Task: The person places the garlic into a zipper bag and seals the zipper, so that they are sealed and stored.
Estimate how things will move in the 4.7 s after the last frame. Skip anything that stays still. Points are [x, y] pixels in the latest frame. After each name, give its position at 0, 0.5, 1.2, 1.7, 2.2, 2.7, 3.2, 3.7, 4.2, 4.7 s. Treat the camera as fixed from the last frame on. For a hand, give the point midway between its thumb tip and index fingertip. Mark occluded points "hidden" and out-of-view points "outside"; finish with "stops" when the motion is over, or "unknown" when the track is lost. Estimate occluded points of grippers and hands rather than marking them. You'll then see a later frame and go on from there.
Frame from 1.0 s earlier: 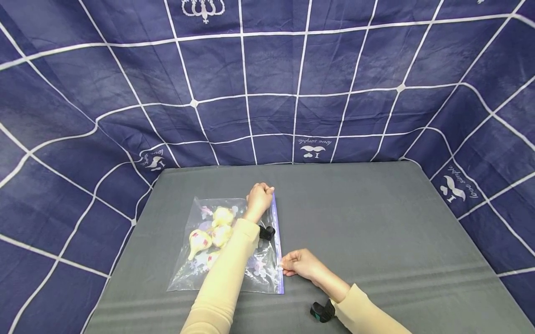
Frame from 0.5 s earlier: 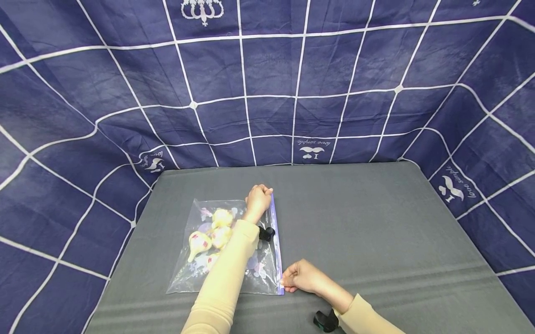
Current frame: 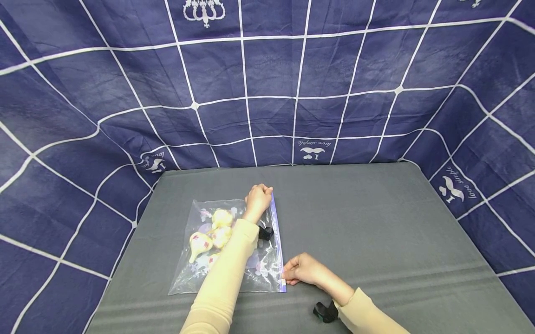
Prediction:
clear zipper bag of garlic: [232, 244] [232, 243] [234, 242] [234, 242] [234, 242] [249, 236] [281, 233] [290, 232] stops
left hand: [267, 193] [262, 189] [196, 216] [178, 235] [181, 242] [196, 236] [232, 230] [242, 230] stops
right hand: [278, 281] [277, 240] [277, 230] [276, 231] [276, 231] [293, 223] [326, 218] [334, 219] stops

